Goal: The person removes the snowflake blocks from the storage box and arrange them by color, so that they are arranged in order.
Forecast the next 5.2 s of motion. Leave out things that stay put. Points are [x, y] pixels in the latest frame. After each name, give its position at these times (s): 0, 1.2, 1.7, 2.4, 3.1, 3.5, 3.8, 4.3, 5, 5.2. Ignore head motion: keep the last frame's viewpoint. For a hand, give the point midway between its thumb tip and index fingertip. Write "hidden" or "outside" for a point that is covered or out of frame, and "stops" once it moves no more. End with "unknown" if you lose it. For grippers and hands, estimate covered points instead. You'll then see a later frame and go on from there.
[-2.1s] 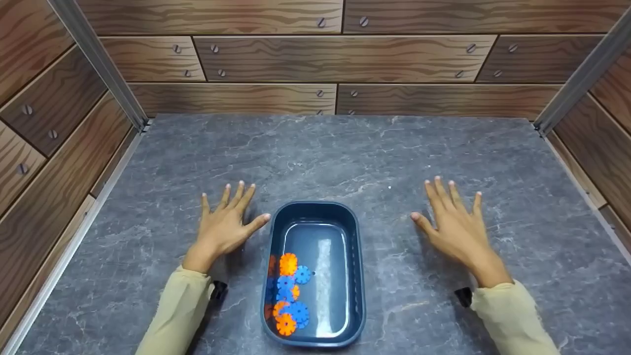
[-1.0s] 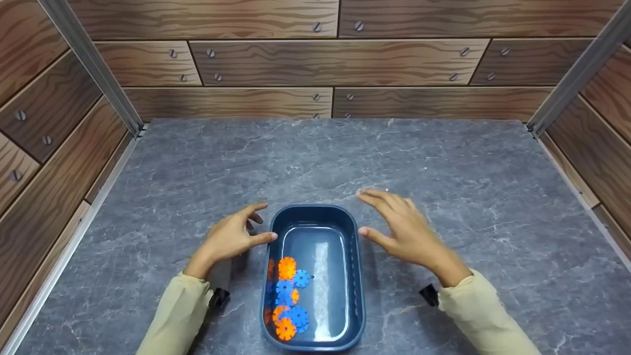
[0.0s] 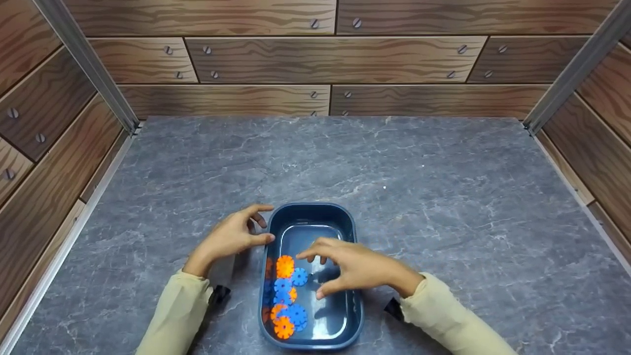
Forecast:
blue snowflake block: [296, 314] [296, 314] [297, 313] [296, 311] [295, 311] [295, 299] [303, 282] [327, 258] [361, 233] [367, 231]
right hand: [315, 277] [309, 315] [308, 316] [305, 315] [304, 314] [305, 301] [312, 285] [333, 262] [368, 238] [373, 236]

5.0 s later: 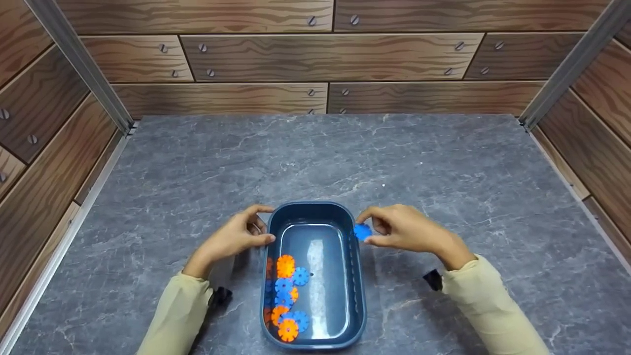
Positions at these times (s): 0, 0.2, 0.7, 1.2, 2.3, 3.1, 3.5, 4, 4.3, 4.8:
blue snowflake block: [362, 232] [367, 230] [375, 232] [375, 237] stops
right hand: [368, 236] [374, 234] [380, 236] [382, 241] [385, 244] [382, 233] [374, 239] [355, 259] [343, 271] [322, 292]

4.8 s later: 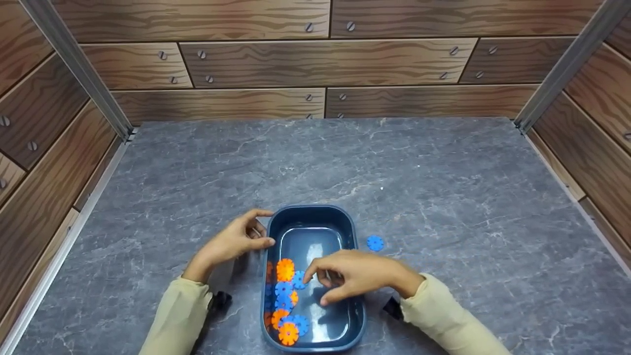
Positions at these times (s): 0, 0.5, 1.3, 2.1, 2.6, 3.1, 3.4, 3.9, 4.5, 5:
orange snowflake block: [288, 334] [288, 334] [288, 334] [291, 334] [294, 334] [293, 328] [294, 321] [302, 304] [320, 281] [341, 266]
right hand: [322, 295] [308, 316] [300, 329] [301, 335] [304, 334] [303, 329] [302, 322] [310, 306] [327, 284] [349, 270]

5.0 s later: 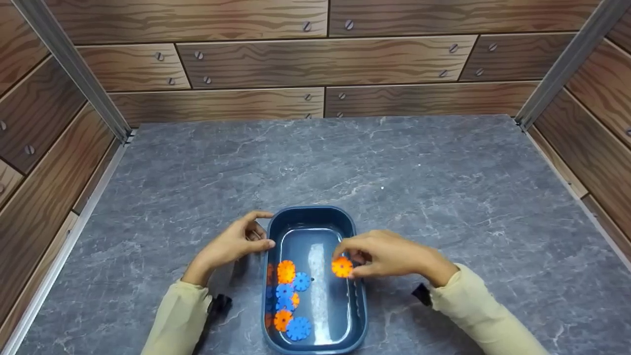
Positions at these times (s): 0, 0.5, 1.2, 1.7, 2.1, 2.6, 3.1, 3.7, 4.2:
orange snowflake block: [342, 267] [372, 258] [388, 271] [387, 279] stops
right hand: [350, 271] [378, 261] [394, 275] [393, 283] [391, 282] [390, 283] [391, 283] [393, 277] [394, 271]

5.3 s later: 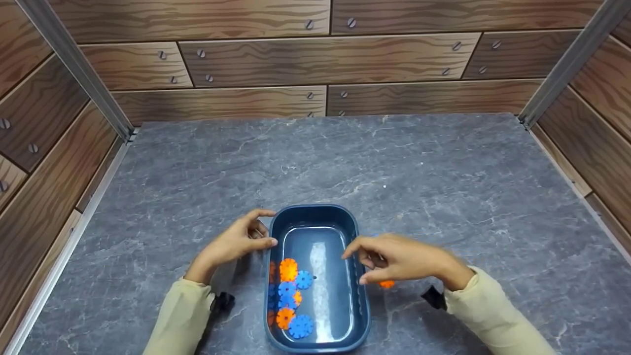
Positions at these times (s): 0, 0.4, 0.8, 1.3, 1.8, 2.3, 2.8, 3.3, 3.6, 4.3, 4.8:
right hand: [360, 273] [347, 281] [335, 290] [323, 302] [315, 311] [311, 320] [309, 326] [310, 328] stops

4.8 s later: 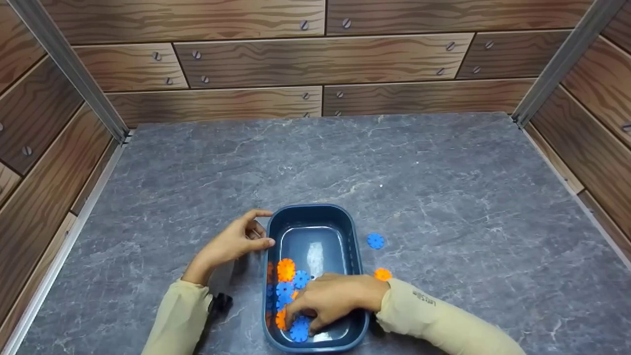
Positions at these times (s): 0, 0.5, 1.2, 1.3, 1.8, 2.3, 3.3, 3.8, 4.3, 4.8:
blue snowflake block: [299, 328] [299, 329] [296, 326] [295, 324] [296, 314] [304, 296] [338, 251] [358, 235] [376, 224] [390, 222]
right hand: [308, 332] [309, 332] [305, 326] [305, 325] [306, 315] [313, 297] [346, 255] [365, 239] [383, 229] [396, 227]

